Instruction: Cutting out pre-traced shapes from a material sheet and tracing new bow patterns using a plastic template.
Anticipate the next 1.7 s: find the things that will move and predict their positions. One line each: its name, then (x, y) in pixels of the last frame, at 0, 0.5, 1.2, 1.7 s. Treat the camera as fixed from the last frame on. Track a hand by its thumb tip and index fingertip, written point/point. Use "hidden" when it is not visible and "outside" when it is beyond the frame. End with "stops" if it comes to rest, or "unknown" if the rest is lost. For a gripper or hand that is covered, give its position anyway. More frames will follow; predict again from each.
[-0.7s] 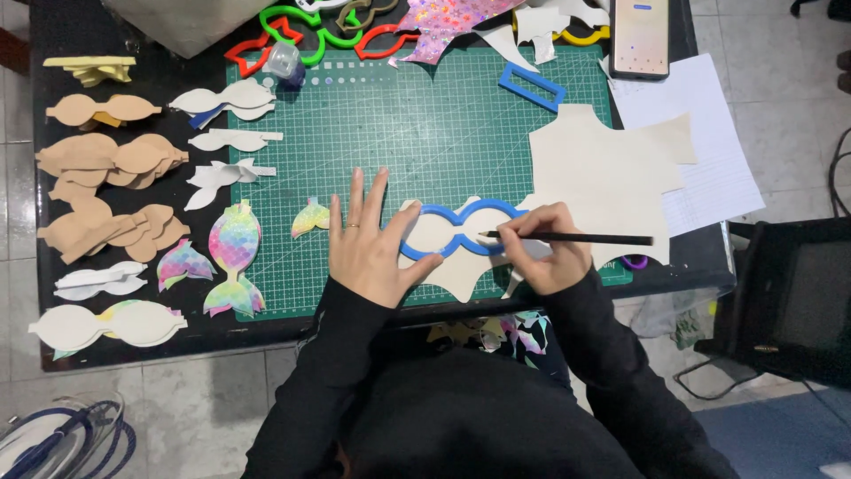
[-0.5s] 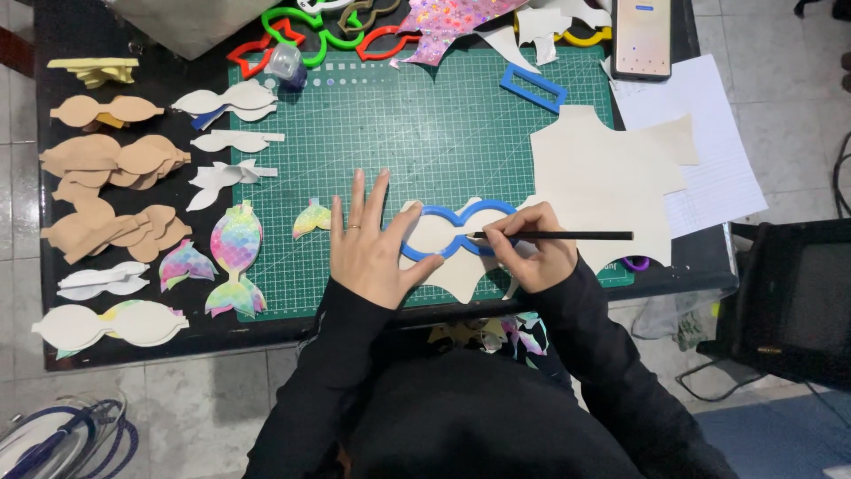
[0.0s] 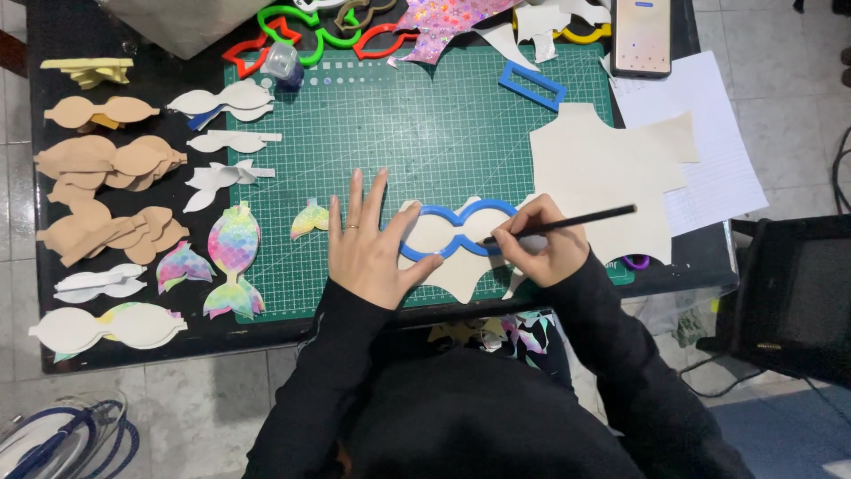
blue plastic bow template: (460, 230) (459, 228) (464, 232) (466, 261)
black pencil: (560, 224) (576, 171) (569, 241) (568, 262)
left hand: (442, 261)/(416, 210) (442, 259)/(416, 209) (440, 270)/(418, 213) (443, 295)/(423, 242)
right hand: (495, 233)/(516, 229) (523, 207)/(539, 195) (534, 227)/(528, 202) (527, 256)/(529, 232)

